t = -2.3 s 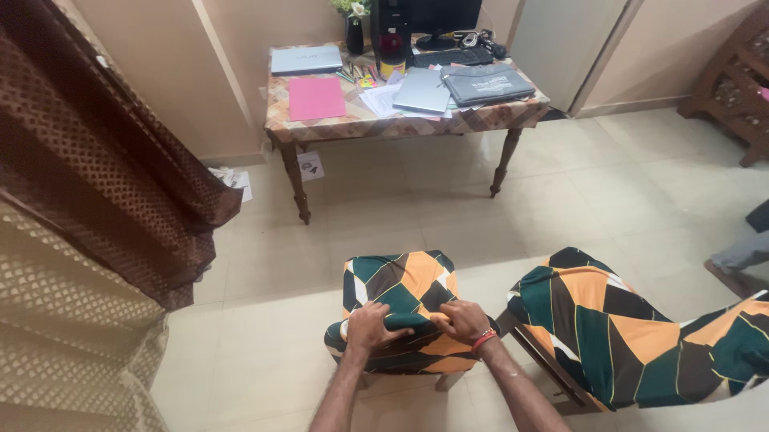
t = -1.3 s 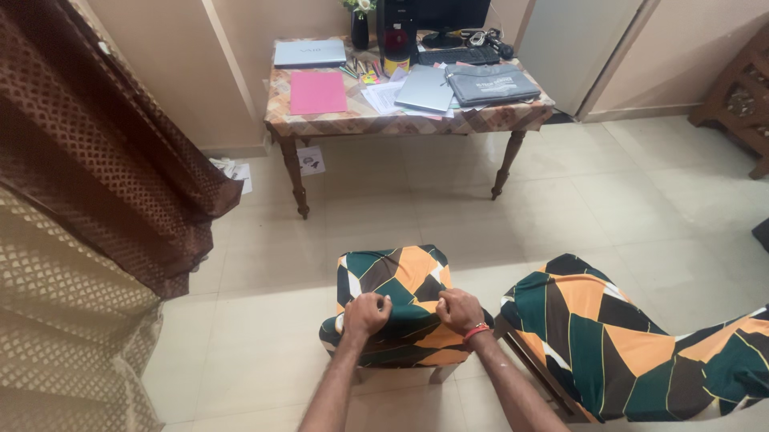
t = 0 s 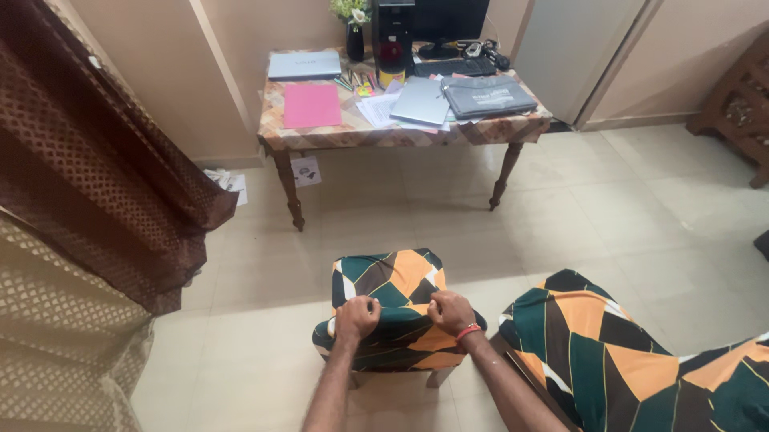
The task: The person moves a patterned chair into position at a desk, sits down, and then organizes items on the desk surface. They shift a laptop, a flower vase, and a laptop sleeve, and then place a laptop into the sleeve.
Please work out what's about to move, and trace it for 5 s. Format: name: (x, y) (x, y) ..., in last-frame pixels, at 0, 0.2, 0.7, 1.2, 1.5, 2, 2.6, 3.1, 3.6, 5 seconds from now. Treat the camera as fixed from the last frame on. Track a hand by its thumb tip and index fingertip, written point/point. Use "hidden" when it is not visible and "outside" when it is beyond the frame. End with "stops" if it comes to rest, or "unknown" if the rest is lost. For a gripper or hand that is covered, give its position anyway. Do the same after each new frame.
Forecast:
chair with green, orange and black patterned cover: (393, 312) (393, 306) (392, 299) (391, 295) (391, 290) (393, 283) (397, 276) (397, 273) (396, 269) (397, 256)
left hand: (376, 300)/(372, 303) (377, 295)/(374, 299) (378, 288)/(377, 295) (378, 281)/(373, 290) (377, 278)/(374, 284) (377, 273)/(375, 280) (379, 268)/(377, 276) (379, 265)/(377, 271) (378, 261)/(376, 265) (380, 247)/(376, 251)
right hand: (434, 302)/(438, 307) (434, 297)/(440, 302) (435, 289)/(441, 294) (435, 284)/(438, 288) (435, 280)/(438, 284) (434, 274)/(439, 278) (435, 267)/(440, 272) (436, 264)/(440, 269) (434, 259)/(439, 264) (433, 244)/(436, 249)

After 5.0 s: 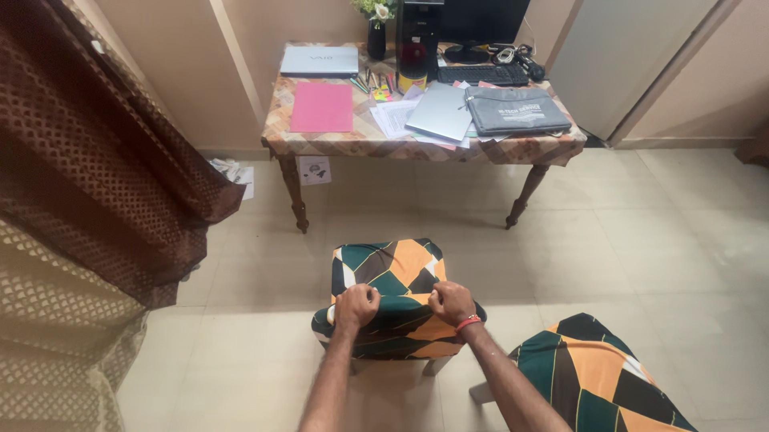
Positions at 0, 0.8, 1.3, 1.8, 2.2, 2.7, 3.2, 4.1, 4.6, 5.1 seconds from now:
chair with green, orange and black patterned cover: (394, 301) (392, 292) (391, 289) (391, 288) (389, 288) (389, 285) (388, 283) (385, 271) (384, 264) (380, 255)
left hand: (375, 289)/(372, 292) (373, 282)/(371, 285) (374, 278)/(372, 285) (376, 275)/(368, 285) (376, 275)/(367, 285) (374, 275)/(368, 283) (374, 273)/(371, 279) (370, 259)/(362, 232) (369, 251)/(359, 223) (367, 243)/(358, 218)
right hand: (435, 292)/(438, 297) (434, 285)/(438, 290) (431, 280)/(435, 285) (431, 279)/(435, 284) (431, 278)/(434, 282) (430, 277)/(434, 281) (429, 274)/(433, 278) (422, 259)/(419, 231) (417, 250)/(417, 227) (415, 242)/(415, 219)

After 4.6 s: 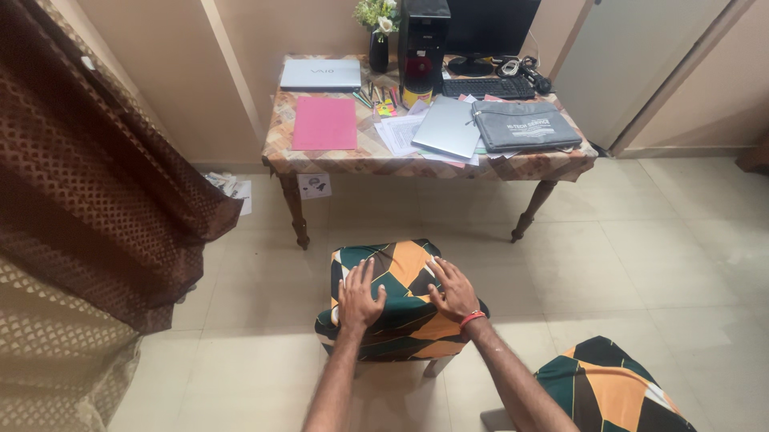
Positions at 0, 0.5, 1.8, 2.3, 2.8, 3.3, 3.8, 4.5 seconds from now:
chair with green, orange and black patterned cover: (396, 302) (392, 293) (393, 271) (393, 265) (392, 259) (392, 250) (389, 242) (383, 233)
left hand: (381, 289)/(369, 258) (378, 281)/(367, 252) (380, 259)/(368, 235) (378, 252)/(367, 229) (378, 247)/(366, 225) (377, 239)/(366, 216) (374, 231)/(364, 210) (371, 222)/(361, 202)
right hand: (431, 287)/(430, 261) (429, 278)/(428, 252) (426, 257)/(425, 236) (424, 250)/(424, 231) (423, 244)/(422, 225) (421, 235)/(420, 216) (419, 228)/(418, 209) (414, 220)/(412, 202)

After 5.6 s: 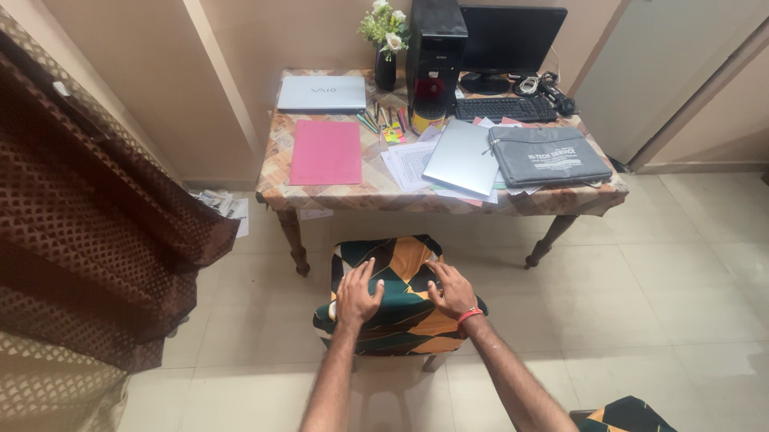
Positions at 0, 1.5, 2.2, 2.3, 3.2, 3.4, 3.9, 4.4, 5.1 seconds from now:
chair with green, orange and black patterned cover: (394, 298) (394, 286) (391, 278) (391, 278) (392, 266) (393, 264) (393, 261) (394, 256) (395, 251)
left hand: (380, 283)/(370, 258) (379, 271)/(370, 247) (378, 264)/(369, 241) (377, 263)/(369, 240) (379, 253)/(374, 240) (379, 251)/(374, 244) (380, 247)/(373, 233) (380, 245)/(373, 226) (380, 238)/(374, 220)
right hand: (431, 284)/(430, 261) (430, 272)/(428, 252) (427, 265)/(424, 245) (426, 264)/(425, 245) (429, 254)/(427, 236) (428, 253)/(426, 235) (428, 249)/(426, 232) (429, 244)/(427, 228) (429, 238)/(426, 222)

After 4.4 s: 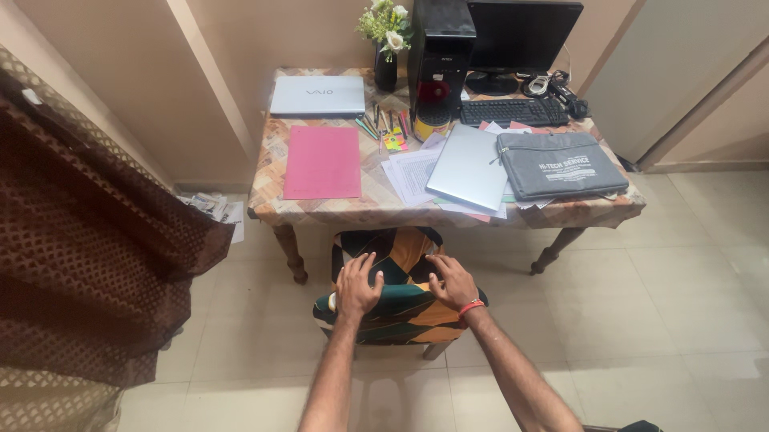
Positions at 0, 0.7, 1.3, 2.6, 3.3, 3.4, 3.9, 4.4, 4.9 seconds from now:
chair with green, orange and black patterned cover: (394, 288) (395, 282) (393, 277) (398, 267) (396, 269) (395, 270) (392, 275) (394, 279) (393, 286)
left hand: (379, 275)/(372, 253) (379, 267)/(372, 247) (378, 262)/(372, 242) (380, 249)/(375, 246) (384, 254)/(376, 262) (384, 255)/(375, 264) (382, 261)/(374, 269) (382, 264)/(375, 273) (382, 274)/(374, 283)
right hand: (432, 276)/(429, 257) (432, 268)/(428, 250) (430, 262)/(427, 245) (430, 250)/(427, 241) (430, 251)/(435, 257) (430, 253)/(435, 258) (429, 258)/(433, 263) (430, 265)/(435, 272) (430, 274)/(435, 280)

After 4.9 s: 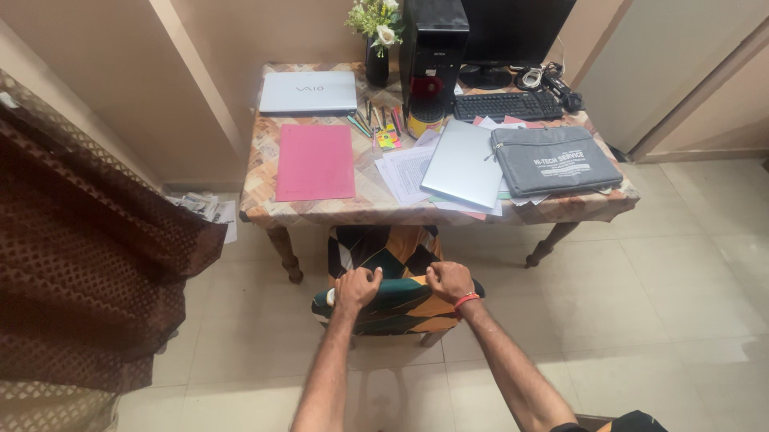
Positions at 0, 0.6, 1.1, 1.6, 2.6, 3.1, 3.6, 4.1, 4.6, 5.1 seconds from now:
chair with green, orange and black patterned cover: (392, 282) (390, 285) (390, 284) (389, 285) (388, 286) (390, 285) (395, 294) (403, 309) stops
left hand: (380, 271)/(372, 279) (378, 276)/(371, 284) (378, 273)/(371, 281) (371, 272)/(368, 279) (367, 271)/(367, 278) (373, 276)/(368, 275) (378, 293)/(355, 270) (369, 329)/(332, 308) (319, 405)/(270, 391) outside
right hand: (428, 269)/(433, 275) (429, 272)/(433, 278) (429, 270)/(433, 276) (427, 270)/(434, 278) (427, 275)/(431, 280) (426, 277)/(432, 277) (440, 277)/(445, 258) (427, 297)/(430, 269) (390, 348)/(390, 314) outside/(386, 392)

